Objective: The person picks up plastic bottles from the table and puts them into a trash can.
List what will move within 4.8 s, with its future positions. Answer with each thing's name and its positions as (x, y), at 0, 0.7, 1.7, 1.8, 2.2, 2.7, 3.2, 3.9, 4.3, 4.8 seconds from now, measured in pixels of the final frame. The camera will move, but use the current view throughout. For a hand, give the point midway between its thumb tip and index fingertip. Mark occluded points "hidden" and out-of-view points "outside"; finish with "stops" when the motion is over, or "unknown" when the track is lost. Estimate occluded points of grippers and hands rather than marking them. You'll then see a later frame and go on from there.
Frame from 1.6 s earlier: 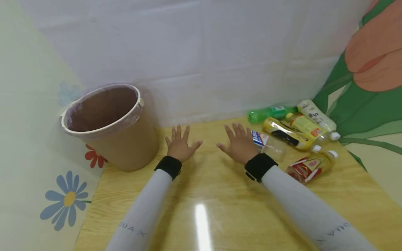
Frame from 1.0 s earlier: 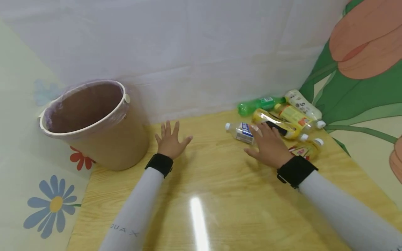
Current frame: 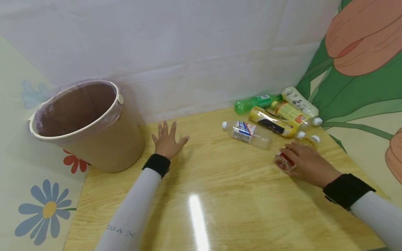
red and gold label bottle: (295, 151) (289, 156) (232, 146) (223, 150) (209, 157) (206, 154) (165, 126) (30, 73) (33, 90) (56, 106)
right hand: (293, 163) (292, 160) (249, 141) (240, 144) (224, 151) (220, 149) (223, 147) (240, 143) (242, 144) (246, 141)

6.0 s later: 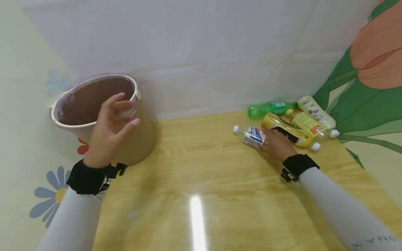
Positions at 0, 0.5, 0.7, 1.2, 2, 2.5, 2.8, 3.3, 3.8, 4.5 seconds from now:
clear bottle with blue and white label: (256, 138) (252, 135) (247, 135) (229, 139) (216, 147) (216, 147) (215, 145) (198, 133) (165, 107) (94, 78)
left hand: (139, 108) (166, 120) (176, 126) (198, 136) (216, 144) (217, 143) (216, 143) (197, 129) (163, 104) (91, 74)
right hand: (269, 138) (265, 138) (259, 138) (242, 143) (230, 151) (230, 152) (231, 151) (245, 144) (269, 137) (293, 129)

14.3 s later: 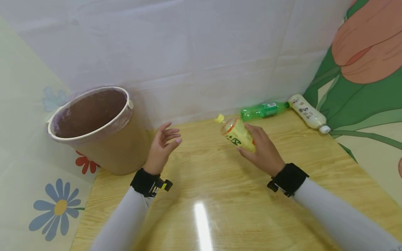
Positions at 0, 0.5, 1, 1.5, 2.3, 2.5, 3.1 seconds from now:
yellow label bottle with yellow cap: (238, 135) (229, 144) (223, 151) (218, 154) (212, 151) (206, 149) hidden
left hand: (184, 131) (207, 143) (223, 150) (227, 152) (221, 149) (216, 148) unknown
right hand: (250, 137) (241, 146) (235, 153) (230, 157) (234, 154) (242, 149) unknown

